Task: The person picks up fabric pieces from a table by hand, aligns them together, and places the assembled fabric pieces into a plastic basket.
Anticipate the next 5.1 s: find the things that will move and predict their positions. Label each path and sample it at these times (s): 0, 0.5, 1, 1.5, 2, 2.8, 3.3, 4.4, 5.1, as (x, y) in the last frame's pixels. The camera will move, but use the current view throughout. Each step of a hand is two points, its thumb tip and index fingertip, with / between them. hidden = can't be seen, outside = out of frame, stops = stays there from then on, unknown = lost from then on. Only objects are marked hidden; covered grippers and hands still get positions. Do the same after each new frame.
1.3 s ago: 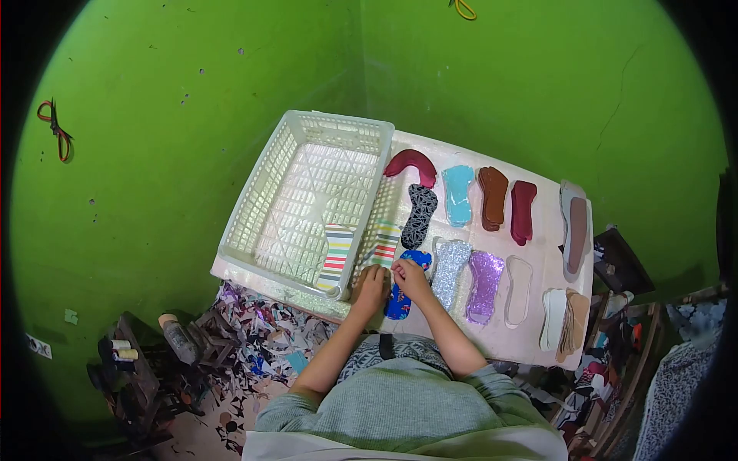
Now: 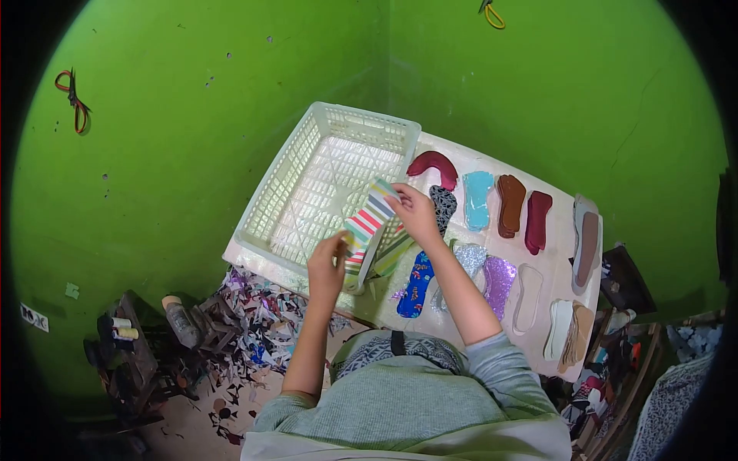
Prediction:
crosswise-striped fabric piece: (369, 218) (352, 243) (353, 246) (354, 248) (354, 245) (355, 245) (356, 255) stops
diagonally striped fabric piece: (392, 251) (392, 251) (392, 251) (392, 251) (392, 251) (392, 251) (392, 251) (399, 248) (413, 244)
left hand: (344, 248)/(344, 233) (338, 261)/(332, 246) (336, 270)/(332, 259) (336, 274)/(329, 261) (339, 278)/(335, 256) (337, 282)/(358, 250) (345, 234)/(344, 231) (389, 277)/(390, 254) (398, 284)/(407, 274)
right hand: (387, 200)/(388, 189) (353, 213)/(355, 210) (358, 217)/(359, 214) (363, 215)/(364, 216) (365, 212)/(366, 215) (364, 217)/(363, 221) (365, 211)/(364, 206) (416, 277)/(411, 267) (420, 242)/(417, 230)

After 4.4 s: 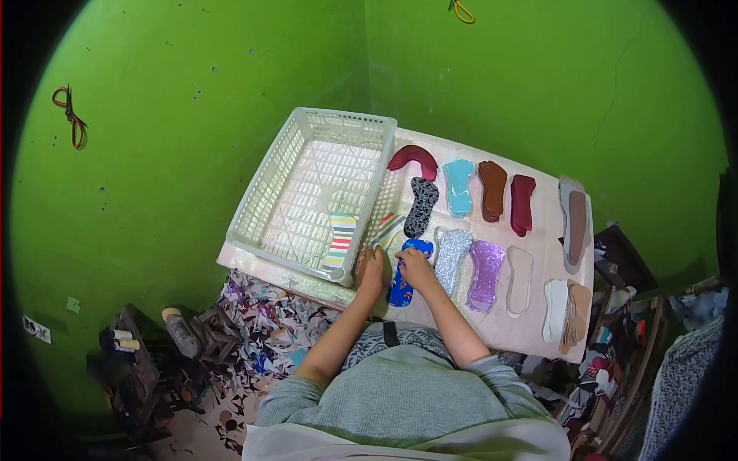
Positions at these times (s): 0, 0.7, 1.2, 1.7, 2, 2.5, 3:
diagonally striped fabric piece: (384, 239) (394, 229) (362, 197) (337, 221) (341, 234) stops
left hand: (377, 267)/(376, 245) (382, 268)/(389, 258) (345, 234)/(346, 228) (325, 238)/(322, 235) (323, 252)/(322, 252) (328, 264)/(322, 256) (337, 263)/(328, 239)
right hand: (402, 265)/(397, 256) (401, 228)/(398, 217) (376, 180)/(382, 155) (341, 192)/(344, 190) (353, 205)/(354, 208) (353, 204)/(352, 206) (349, 208)/(351, 213)

